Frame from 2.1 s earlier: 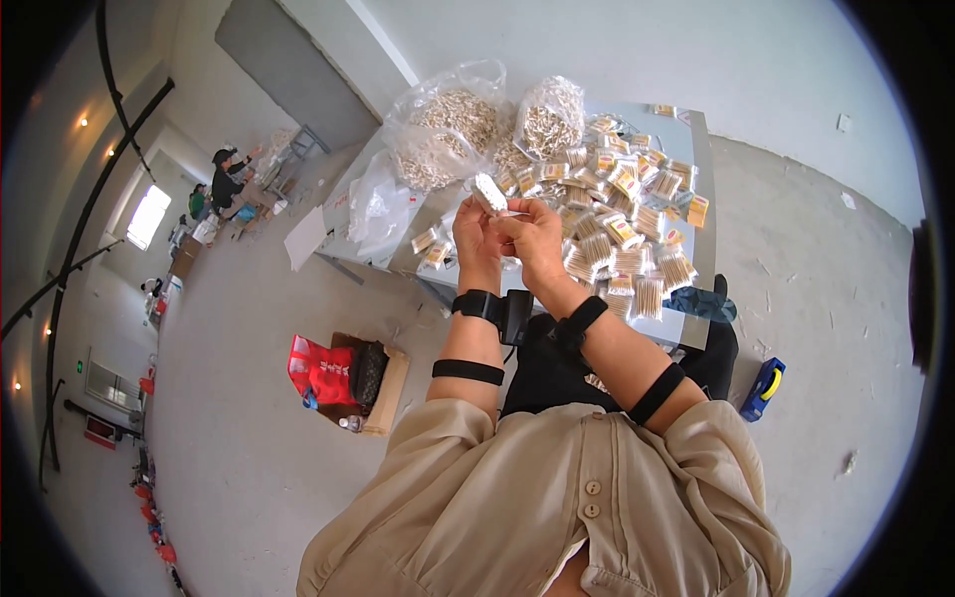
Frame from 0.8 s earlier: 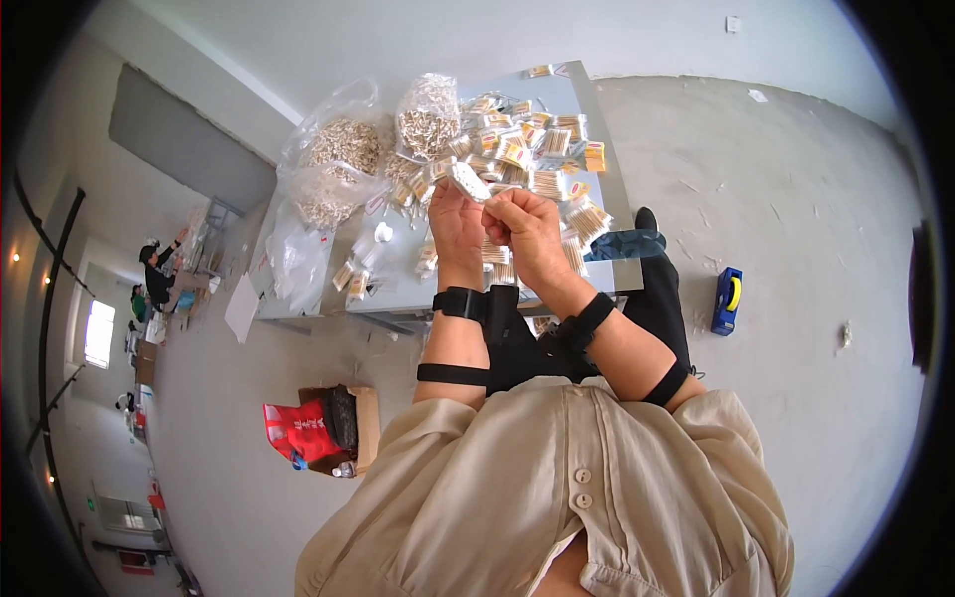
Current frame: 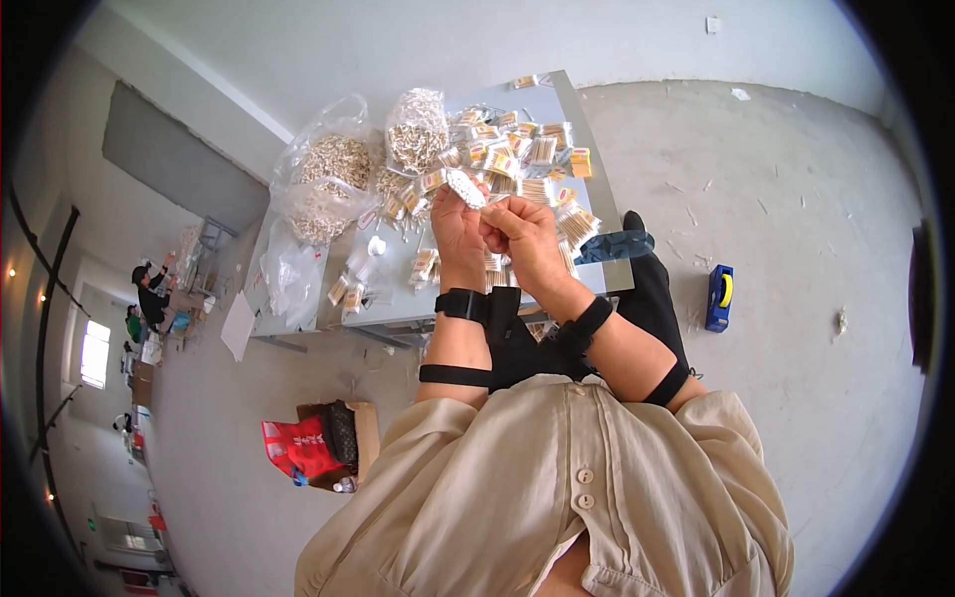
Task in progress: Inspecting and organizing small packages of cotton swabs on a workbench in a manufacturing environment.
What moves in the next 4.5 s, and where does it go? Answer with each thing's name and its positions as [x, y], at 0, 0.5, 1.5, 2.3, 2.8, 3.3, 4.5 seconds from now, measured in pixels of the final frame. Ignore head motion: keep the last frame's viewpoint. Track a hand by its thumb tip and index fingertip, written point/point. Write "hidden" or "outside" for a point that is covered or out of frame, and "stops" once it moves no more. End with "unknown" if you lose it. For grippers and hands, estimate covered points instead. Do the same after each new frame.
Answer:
clear cotton swab packet with yellow label: [466, 188] [466, 186] [477, 186] [468, 186] [461, 191] [435, 202] [448, 220]
left hand: [458, 183]/[457, 180] [456, 184]/[449, 178] [461, 183]/[460, 178] [457, 184]/[457, 178] [451, 180]/[454, 179] [426, 195]/[426, 193] [441, 213]/[439, 203]
right hand: [487, 206]/[491, 222] [484, 193]/[494, 201] [498, 196]/[504, 196] [481, 203]/[494, 220] [476, 205]/[478, 223] [449, 239]/[466, 245] [431, 226]/[433, 193]

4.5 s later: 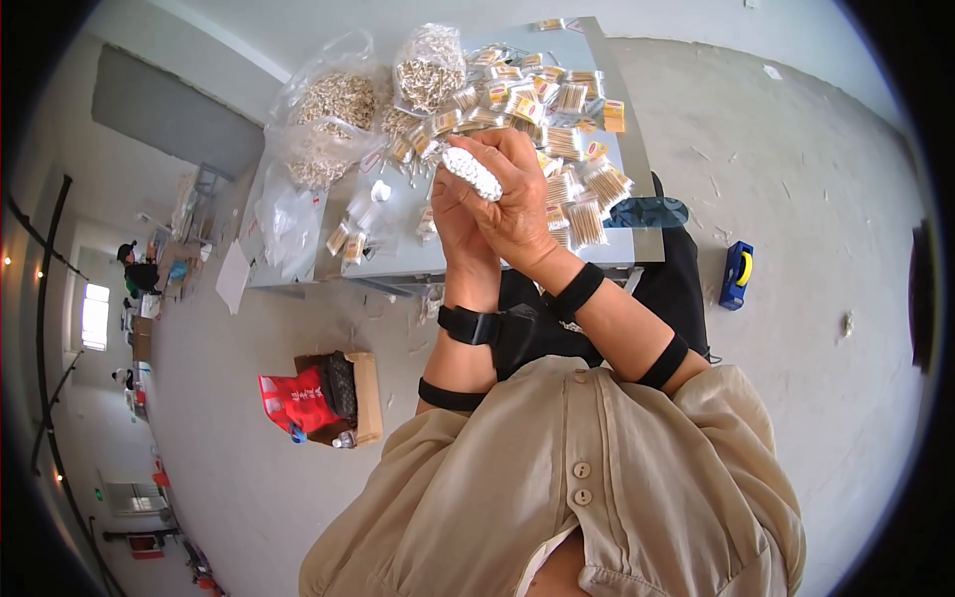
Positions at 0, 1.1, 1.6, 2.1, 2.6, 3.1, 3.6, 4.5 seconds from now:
clear cotton swab packet with yellow label: [472, 173] [467, 174] [480, 163] [486, 155] [505, 150] [539, 157] [561, 165] [557, 170]
left hand: [462, 162]/[460, 151] [444, 166]/[445, 162] [445, 164]/[444, 156] [449, 154]/[448, 152] [459, 152]/[461, 154] [504, 152]/[508, 152] [565, 187]/[557, 158] [544, 185]/[549, 169]
right hand: [452, 179]/[457, 141] [484, 186]/[481, 175] [515, 171]/[520, 167] [526, 174]/[529, 163] [526, 163]/[543, 156] [571, 160]/[571, 163] [570, 172]/[556, 166] [565, 173]/[559, 167]

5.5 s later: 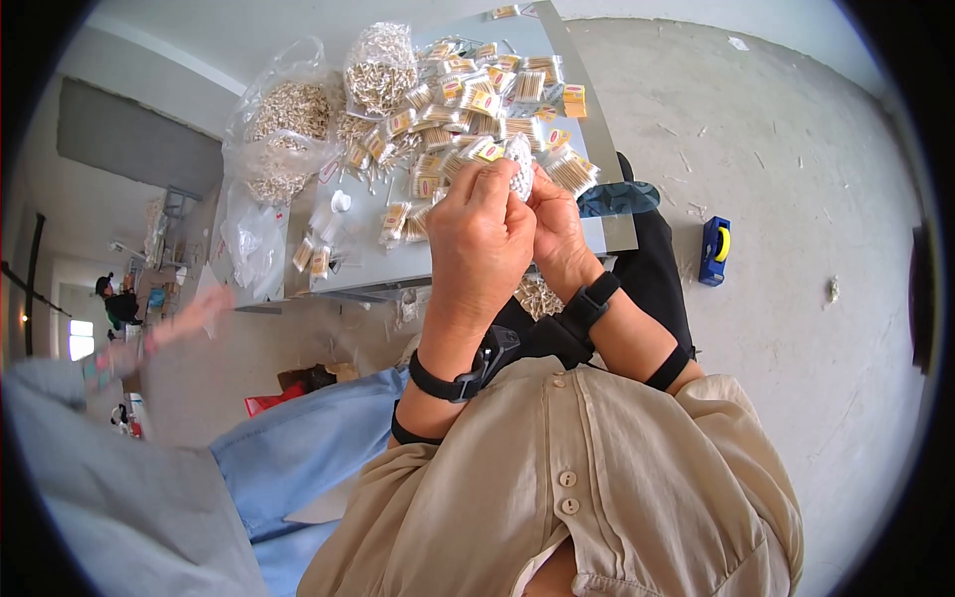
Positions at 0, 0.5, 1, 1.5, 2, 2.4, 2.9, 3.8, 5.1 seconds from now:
clear cotton swab packet with yellow label: [518, 167] [519, 167] [520, 168] [503, 155] [486, 145] [477, 147] [454, 154] [454, 156] [502, 139]
left hand: [509, 195]/[514, 168] [506, 192]/[508, 168] [508, 195]/[514, 170] [474, 187]/[472, 170] [429, 166]/[443, 156] [442, 172]/[450, 147] [439, 173]/[449, 148] [442, 175]/[446, 149] [447, 163]/[455, 150]
right hand: [526, 165]/[517, 158] [530, 163]/[519, 155] [531, 164]/[522, 156] [537, 154]/[537, 154] [523, 151]/[537, 137] [488, 179]/[519, 153] [479, 195]/[482, 172] [488, 198]/[482, 174] [537, 144]/[546, 148]

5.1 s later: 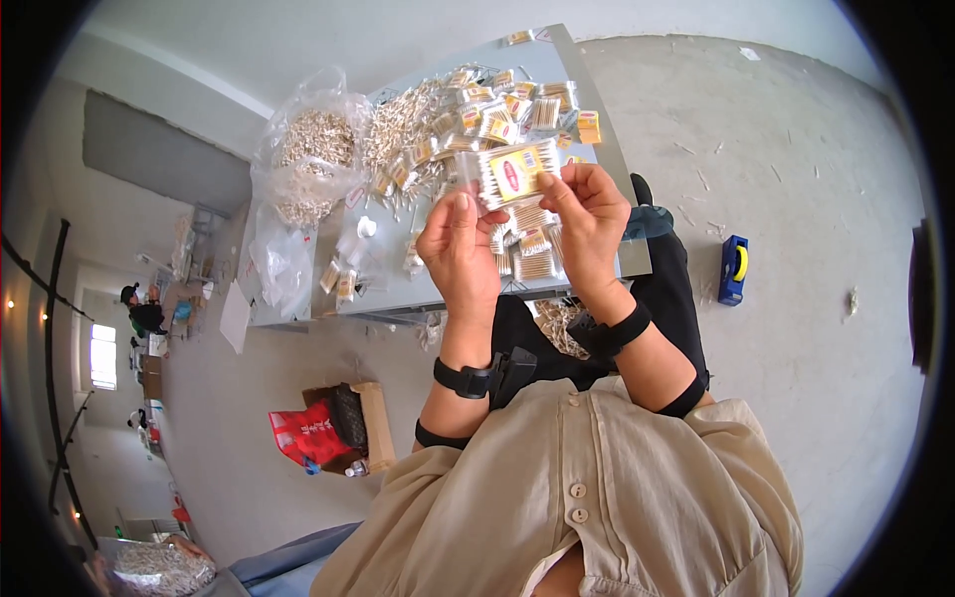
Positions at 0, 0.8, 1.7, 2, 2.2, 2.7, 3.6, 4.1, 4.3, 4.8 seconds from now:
clear cotton swab packet with yellow label: [513, 173] [537, 188] [507, 178] [489, 200] [481, 210] [514, 178] [537, 173] stops
few loose wooden cotton swabs: hidden hidden hidden hidden hidden hidden [485, 185] [481, 182] [480, 184] [448, 183]
left hand: [462, 197]/[469, 185] [534, 214]/[523, 186] [484, 206]/[485, 196] [472, 217]/[468, 178] [463, 215]/[464, 187] [465, 201]/[469, 186] [465, 185]/[469, 185] [451, 180]/[452, 179] [442, 178]/[444, 178] [415, 186]/[418, 183]
right hand: [546, 176]/[555, 180] [553, 192]/[535, 178] [545, 179]/[550, 175] [506, 225]/[537, 204] [496, 236]/[535, 217] [548, 187]/[563, 158] [571, 180]/[564, 167] [563, 184]/[555, 173] stops

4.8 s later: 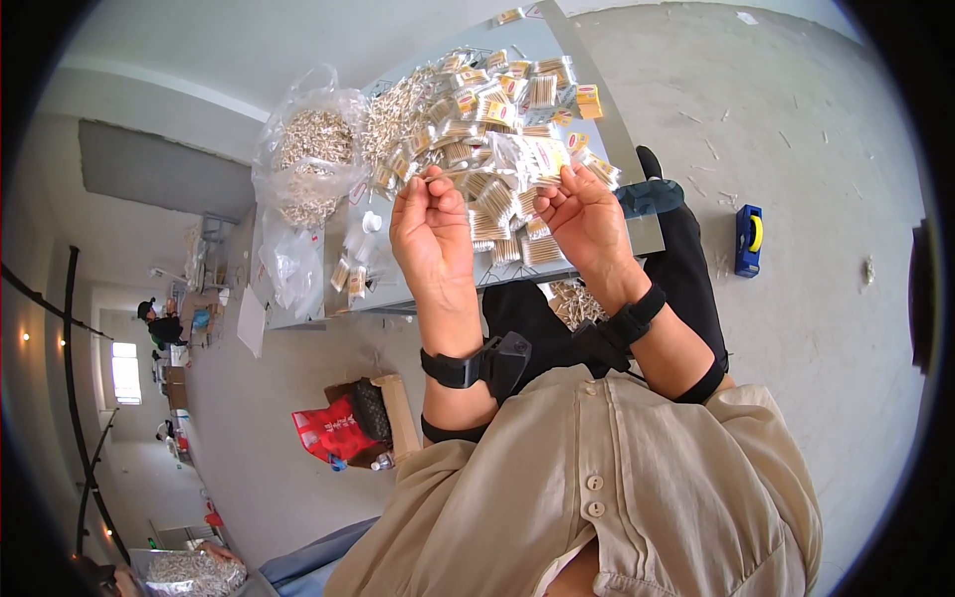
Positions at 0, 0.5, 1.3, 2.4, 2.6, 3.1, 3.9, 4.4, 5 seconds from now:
clear cotton swab packet with yellow label: [537, 160] [535, 162] [536, 166] [539, 173] [537, 176] [504, 188] [504, 214] [507, 223] [504, 215]
few loose wooden cotton swabs: [443, 175] [442, 183] [443, 195] [421, 198] [428, 201] [425, 189] [437, 193] [450, 191] [448, 185]
left hand: [409, 180]/[413, 177] [411, 183]/[422, 174] [411, 187]/[418, 183] [410, 190]/[415, 187] [420, 192]/[422, 189] [428, 182]/[422, 182] [453, 186]/[451, 189] [455, 193]/[474, 186] [475, 194]/[488, 180]
right hand: [568, 167]/[558, 161] [569, 169]/[557, 161] [568, 172]/[556, 164] [565, 176]/[557, 170] [564, 179]/[561, 173] [526, 196]/[533, 160] [485, 227]/[504, 192] [490, 219]/[492, 188] [489, 212]/[497, 179]

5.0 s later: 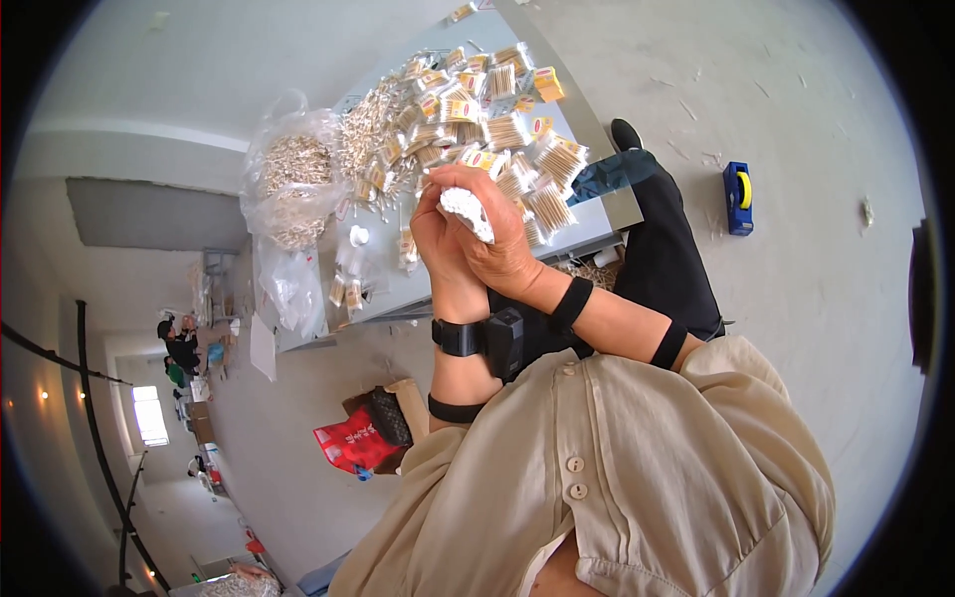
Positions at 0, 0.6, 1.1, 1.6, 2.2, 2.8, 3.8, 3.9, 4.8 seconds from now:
clear cotton swab packet with yellow label: [466, 213] [461, 179] [474, 162] [489, 153] [493, 150] [494, 161] [507, 212] stops
few loose wooden cotton swabs: [411, 193] [409, 188] [418, 185] [437, 190] [454, 194] [465, 202] [353, 197] [348, 197] [291, 231]
left hand: [437, 197]/[450, 180] [390, 184]/[397, 187] [403, 191]/[405, 192] [427, 192]/[428, 191] [449, 196]/[454, 193] [457, 195]/[461, 204] [361, 204]/[354, 204] [353, 205]/[342, 205] [297, 231]/[293, 232]
right hand: [446, 214]/[445, 182] [423, 203]/[430, 175] [436, 169]/[445, 156] [449, 161]/[458, 147] [459, 157]/[464, 147] [464, 170]/[467, 173] [490, 183]/[487, 184] [491, 185]/[489, 186] [491, 193]/[488, 193]

